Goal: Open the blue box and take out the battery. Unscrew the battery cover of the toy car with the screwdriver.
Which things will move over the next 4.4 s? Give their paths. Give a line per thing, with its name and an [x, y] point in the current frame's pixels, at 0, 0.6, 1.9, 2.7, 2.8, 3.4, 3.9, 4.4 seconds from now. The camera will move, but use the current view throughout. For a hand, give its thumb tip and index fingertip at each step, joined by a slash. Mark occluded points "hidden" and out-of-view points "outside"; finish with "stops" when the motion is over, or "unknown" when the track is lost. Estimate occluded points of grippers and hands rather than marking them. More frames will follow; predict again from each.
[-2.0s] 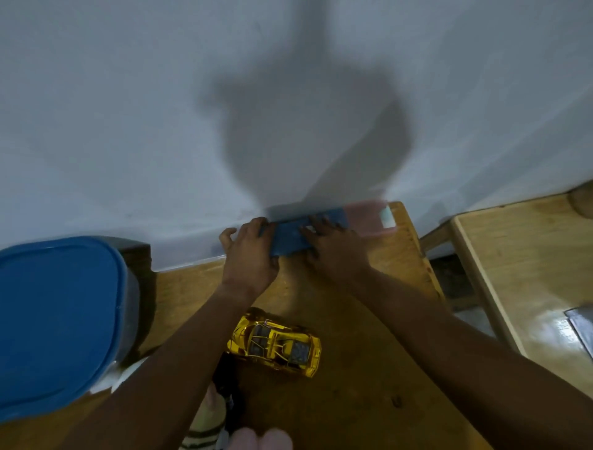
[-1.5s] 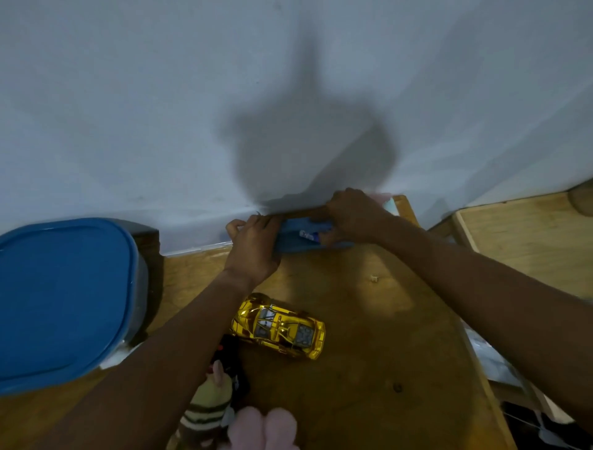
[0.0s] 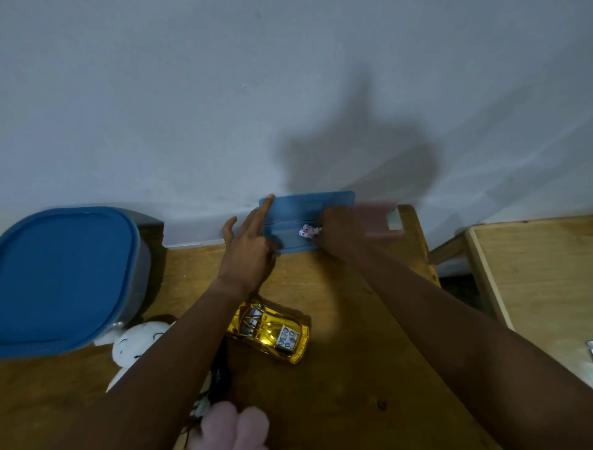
bunch of three blue and white batteries: [311, 232] [326, 260] [326, 252] stops
left hand: [277, 258]/[281, 254] [281, 260]/[281, 217] [279, 238]/[278, 223] [289, 251]/[281, 217] [288, 249]/[281, 215] [235, 270]/[223, 246] [196, 249]/[174, 226] [198, 242]/[155, 217]
right hand: [307, 230]/[324, 231] [326, 269]/[331, 263] [344, 256]/[340, 244] [347, 244]/[338, 220] [349, 243]/[338, 219] [292, 265]/[284, 245] [224, 249]/[225, 242] [218, 238]/[226, 234]

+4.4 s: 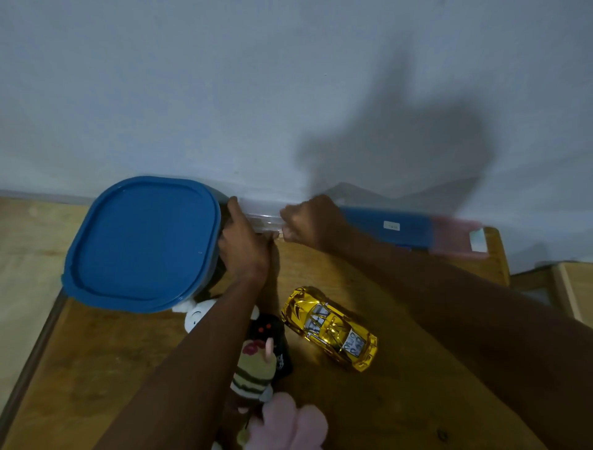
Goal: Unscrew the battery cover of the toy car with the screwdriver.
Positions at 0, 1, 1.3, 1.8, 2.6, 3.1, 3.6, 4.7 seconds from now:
clear plastic box: [270, 219] [275, 218] [291, 216] stops
gold toy car: [330, 329] [330, 329] [330, 329] [334, 321] [342, 337] [335, 336] [343, 310] [343, 316]
black-handled screwdriver: hidden [296, 223] [331, 251] [373, 311] [398, 361] [454, 349] [456, 329] [455, 339]
left hand: [273, 233]/[237, 203] [269, 238]/[256, 228] [290, 259]/[274, 237] [358, 316]/[316, 291] [363, 370]/[370, 341] [357, 366]/[371, 347] [364, 331]/[375, 308] [368, 333]/[370, 313]
right hand: [293, 232]/[301, 229] [307, 227]/[303, 225] [332, 259]/[330, 255] [370, 320]/[372, 315] [400, 368]/[387, 356] [444, 358]/[427, 350] [448, 335]/[432, 327] [448, 351]/[439, 336]

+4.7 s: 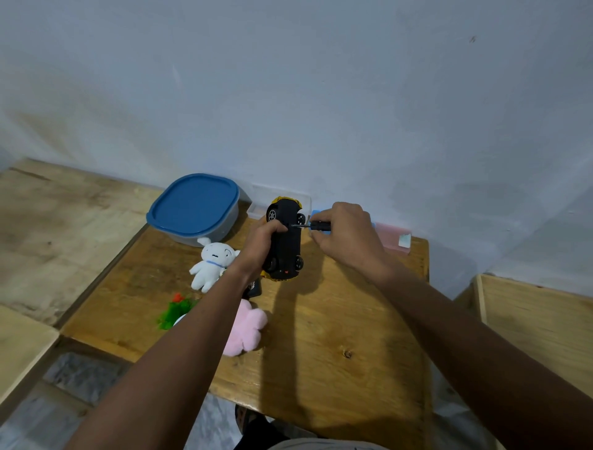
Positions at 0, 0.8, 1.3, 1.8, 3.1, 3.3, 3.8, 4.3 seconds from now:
gold toy car: [284, 238] [284, 241] [284, 247] [286, 256] [288, 272] stops
black-handled screwdriver: [317, 225] [316, 222] [315, 230] [318, 238] [322, 248] stops
left hand: [284, 228]/[289, 223] [284, 229]/[293, 230] [283, 233]/[289, 234] [289, 242]/[292, 243] [290, 259]/[292, 257] [289, 260]/[294, 257] [288, 260]/[292, 258] [286, 263]/[297, 264]
right hand: [310, 226]/[313, 227] [311, 211]/[312, 217] [312, 219]/[315, 230] [314, 221]/[314, 233] [318, 252]/[313, 229] [315, 240]/[320, 238] [319, 238]/[319, 239] [318, 253]/[315, 248]

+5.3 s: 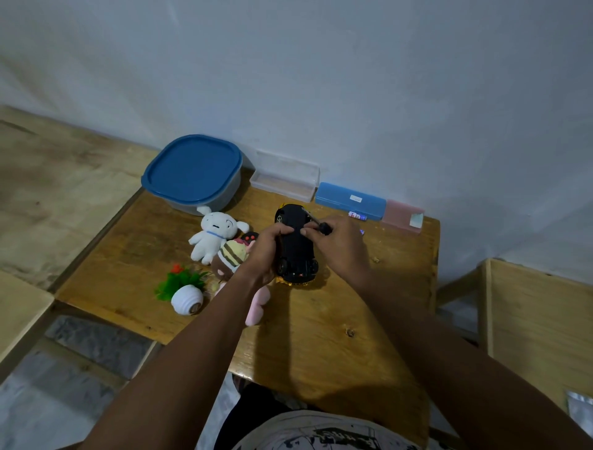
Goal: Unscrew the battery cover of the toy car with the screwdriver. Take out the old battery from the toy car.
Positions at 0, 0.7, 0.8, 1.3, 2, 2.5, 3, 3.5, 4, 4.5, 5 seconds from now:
gold toy car: [296, 244] [297, 253] [291, 254] [292, 262] [297, 269] [296, 267] [292, 266] [272, 254] [280, 262] [289, 251] [287, 246]
black-handled screwdriver: [322, 226] [338, 234] [343, 252] [350, 282] [360, 281] hidden hidden hidden hidden [356, 294] [356, 294]
black battery cover: hidden hidden hidden hidden hidden [299, 265] [304, 267] [307, 270] [312, 285] stops
blue and white battery: hidden hidden hidden hidden hidden hidden [291, 258] [272, 246] [279, 254] [289, 244] [289, 239]
blue and white battery: hidden hidden hidden hidden hidden hidden [288, 265] [273, 254] [280, 261] [289, 251] [287, 247]
blue and white battery: hidden hidden hidden hidden hidden hidden hidden [274, 261] [281, 269] [291, 259] [290, 255]
left hand: [291, 231]/[304, 229] [296, 239]/[305, 240] [292, 241]/[298, 240] [292, 250]/[300, 252] [291, 256]/[305, 254] [285, 251]/[304, 250] [285, 249]/[301, 253] [261, 239]/[282, 241] [268, 246]/[288, 248] [281, 239]/[293, 240] [278, 232]/[290, 238]
right hand: [304, 227]/[307, 224] [322, 244]/[321, 247] [329, 262]/[332, 270] [340, 288]/[340, 285] [346, 284]/[351, 267] [296, 270]/[296, 244] [297, 272]/[304, 258] [312, 266]/[303, 258] [310, 267]/[311, 258] [295, 246]/[300, 229] [289, 242]/[304, 224]

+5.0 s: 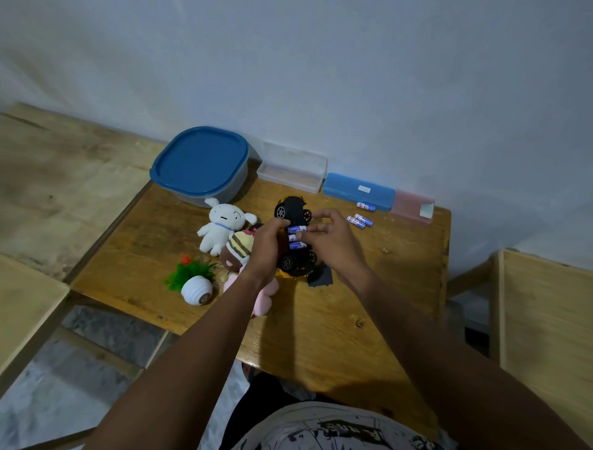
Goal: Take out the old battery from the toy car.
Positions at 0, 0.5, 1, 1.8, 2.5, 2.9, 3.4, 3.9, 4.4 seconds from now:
gold toy car: [295, 237] [295, 237] [294, 238] [289, 252] [292, 250] [294, 238] [292, 230] [286, 223] [287, 216]
blue and white battery: [296, 229] [298, 227] [326, 233] [314, 233] [303, 233] [313, 227] [328, 208] [323, 222] [323, 221]
blue and white battery: [295, 238] [297, 235] [296, 236] [294, 239] [294, 237] [293, 227] [306, 212] [315, 221] [315, 220]
blue and white battery: [297, 245] [298, 244] [296, 244] [295, 248] [294, 245] [295, 237] [294, 234] [290, 230] [293, 224]
left hand: [286, 223]/[297, 229] [286, 220]/[306, 225] [284, 219]/[305, 222] [299, 225]/[312, 236] [294, 229]/[306, 238] [292, 210]/[307, 221] [284, 203]/[303, 210] [285, 202]/[294, 207] [290, 199]/[289, 194]
right hand: [296, 232]/[312, 214] [308, 233]/[308, 221] [319, 218]/[310, 215] [295, 242]/[289, 234] [292, 239]/[286, 227] [292, 226]/[284, 205] [307, 199]/[307, 197] [306, 223]/[302, 217] [308, 217]/[304, 213]

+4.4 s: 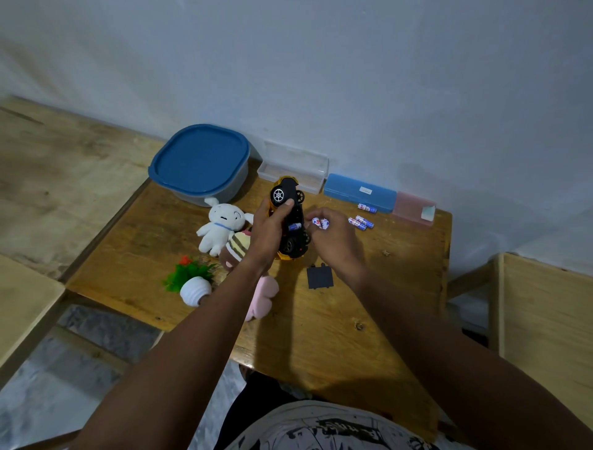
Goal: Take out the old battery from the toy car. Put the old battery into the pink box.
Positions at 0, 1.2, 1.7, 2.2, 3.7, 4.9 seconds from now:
gold toy car: [289, 218] [293, 221] [301, 233] [307, 233] [313, 230] [313, 230]
blue and white battery: [325, 224] [328, 217] [344, 239] [345, 248] hidden hidden
blue and white battery: [317, 222] [318, 217] [341, 234] [341, 246] hidden hidden
blue and white battery: [295, 226] [298, 222] [345, 242] [344, 252] hidden hidden
left hand: [292, 201]/[292, 195] [286, 201]/[299, 208] [294, 211]/[303, 215] [301, 207]/[311, 216] [398, 214]/[398, 190] [398, 218]/[396, 217]
right hand: [310, 219]/[306, 215] [303, 217]/[305, 218] [330, 223]/[330, 226] [339, 239]/[332, 231] [416, 219]/[417, 212] [432, 192]/[445, 190]

